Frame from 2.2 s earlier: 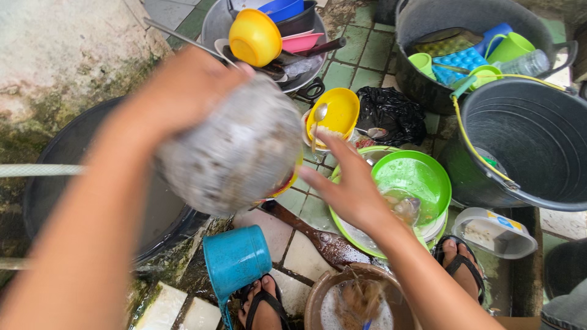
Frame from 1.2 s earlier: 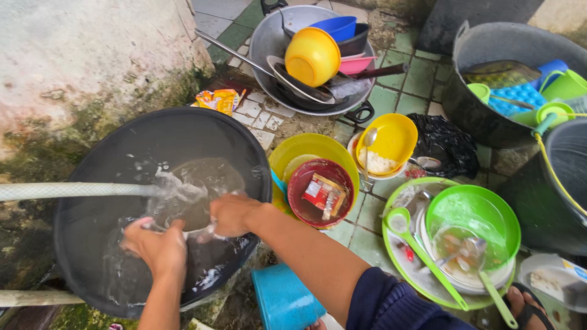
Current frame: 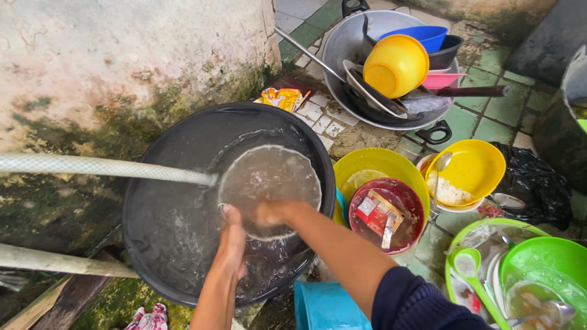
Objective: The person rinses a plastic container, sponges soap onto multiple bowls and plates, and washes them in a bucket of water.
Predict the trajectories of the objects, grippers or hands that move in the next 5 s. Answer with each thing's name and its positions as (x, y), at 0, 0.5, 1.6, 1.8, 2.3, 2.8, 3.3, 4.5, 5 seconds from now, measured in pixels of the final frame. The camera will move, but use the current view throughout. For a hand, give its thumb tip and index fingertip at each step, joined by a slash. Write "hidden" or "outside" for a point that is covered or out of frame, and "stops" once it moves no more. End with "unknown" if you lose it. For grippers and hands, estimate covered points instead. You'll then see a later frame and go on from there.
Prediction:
metal pot: (270, 191) (266, 184) (255, 207) (247, 175) (241, 135) (250, 185) (263, 133) outside outside
left hand: (229, 205)/(235, 213) (228, 205)/(238, 200) (243, 231)/(234, 226) (250, 213)/(247, 205) (259, 203)/(261, 197) (252, 213)/(254, 212) (263, 162)/(279, 144) outside/(586, 68) (566, 128)/(544, 94)
right hand: (247, 218)/(250, 211) (251, 228)/(245, 224) (284, 179)/(274, 163) (270, 145)/(244, 128) (240, 144)/(206, 127) (272, 176)/(281, 156) (262, 170)/(241, 111) outside outside

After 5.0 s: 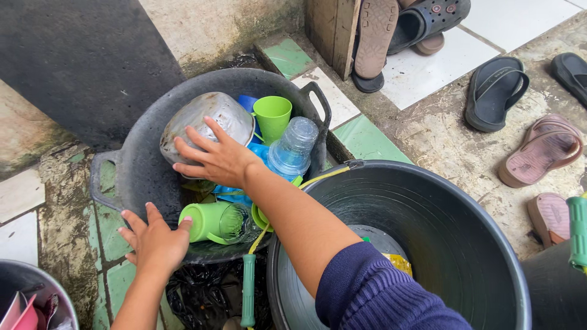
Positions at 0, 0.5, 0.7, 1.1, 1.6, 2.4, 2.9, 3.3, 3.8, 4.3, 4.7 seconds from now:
metal pot: (207, 126) (190, 156) stops
left hand: (190, 218)/(146, 205) (174, 246)/(119, 228) (161, 329)/(98, 309) outside outside outside outside outside outside outside outside
right hand: (201, 171)/(171, 165) (196, 203)/(160, 195) (160, 303)/(118, 294) outside outside outside outside outside outside outside outside

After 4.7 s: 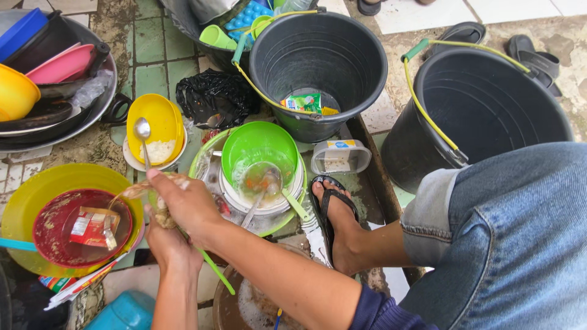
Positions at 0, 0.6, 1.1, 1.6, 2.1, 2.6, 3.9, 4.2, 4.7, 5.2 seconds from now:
green plastic ladle: (188, 238) (195, 248) (208, 245) (210, 234) (175, 204) (204, 249) (112, 251) outside outside outside
brown fibre scrubber: (160, 200) (175, 185) (196, 173) (184, 169) (174, 184) (184, 229) (263, 282) (285, 269) (285, 269) hidden
left hand: (153, 205)/(173, 198) (196, 208)/(198, 220) (214, 207)/(223, 213) (198, 205)/(208, 208) (155, 199)/(172, 203) (149, 204)/(158, 200) (15, 209)/(53, 215) outside outside outside
right hand: (161, 172)/(160, 178) (181, 194)/(175, 161) (205, 187)/(187, 179) (181, 181)/(189, 166) (185, 194)/(186, 183) (185, 247)/(194, 229) (256, 285)/(258, 260) (2, 306)/(16, 266) outside outside

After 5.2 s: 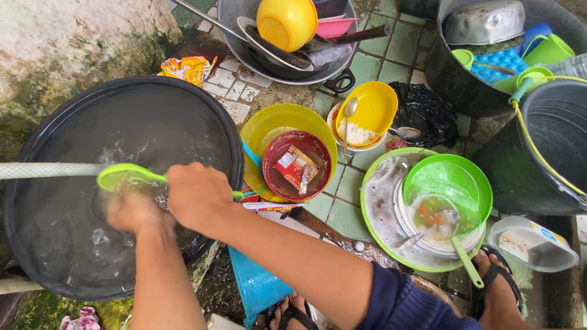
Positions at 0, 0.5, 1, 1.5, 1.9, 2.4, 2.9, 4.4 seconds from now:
green plastic ladle: (151, 178) (193, 201) (158, 171) (155, 178) (152, 184) (166, 200) (212, 146) (508, 92)
left hand: (130, 180)/(135, 178) (146, 195)/(159, 198) (138, 188)/(163, 200) (142, 189)/(161, 192) (142, 190)/(156, 188) (146, 190)/(146, 191) (200, 136)/(205, 143) (519, 87)/(512, 96)
right hand: (178, 198)/(177, 188) (185, 209)/(187, 199) (170, 205)/(172, 196) (183, 215)/(185, 211) (176, 229)/(176, 222) (192, 216)/(198, 212) (258, 208)/(257, 187) (507, 137)/(503, 137)

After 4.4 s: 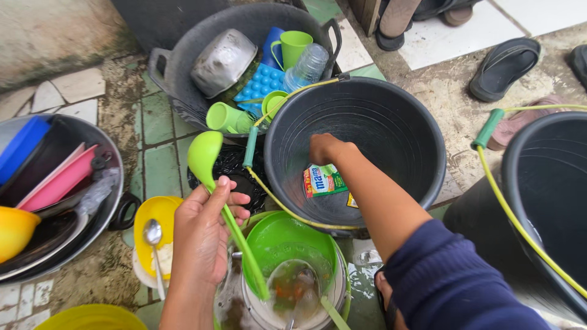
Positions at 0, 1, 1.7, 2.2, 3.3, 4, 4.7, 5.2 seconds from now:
green plastic ladle: (218, 192) (242, 166) (271, 161) (249, 202) outside outside outside outside
green dish soap pouch: (325, 180) (313, 169) (325, 177) (354, 223) hidden hidden hidden hidden
left hand: (223, 183)/(230, 187) (289, 177)/(260, 146) (308, 168)/(286, 161) (275, 202)/(268, 196) outside outside outside outside
right hand: (317, 155)/(317, 152) (326, 154)/(324, 150) (334, 156)/(329, 142) (347, 143)/(340, 126) outside (197, 323)/(193, 329) outside outside

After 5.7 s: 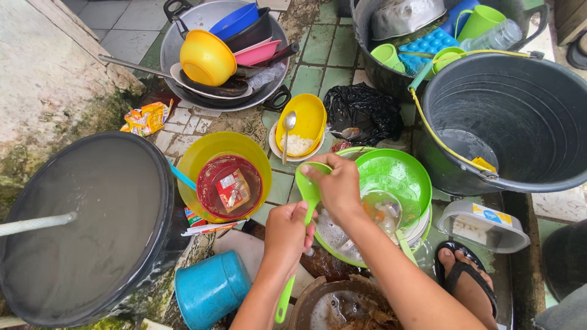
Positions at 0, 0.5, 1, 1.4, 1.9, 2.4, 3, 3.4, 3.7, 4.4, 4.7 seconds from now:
green plastic ladle: (305, 215) (294, 228) (118, 243) (143, 245) (121, 249) (135, 249) (94, 247) (112, 243) (126, 239) (105, 172) (241, 60)
left hand: (305, 203)/(316, 216) (268, 182)/(267, 171) (107, 248)/(94, 253) (123, 263)/(105, 279) (101, 254)/(102, 247) (133, 252)/(122, 262) (119, 246)/(122, 252) (137, 245)/(127, 245) (124, 240)/(125, 247) (127, 177)/(140, 169) (237, 115)/(239, 111)
right hand: (305, 170)/(308, 165) (271, 187)/(276, 206) (169, 234)/(165, 227) (159, 232)/(160, 227) (129, 233)/(138, 221) (144, 238)/(147, 236) (115, 242)/(119, 243) (137, 236)/(144, 230) (121, 242)/(126, 244) (143, 194)/(147, 192) (265, 108)/(259, 87)

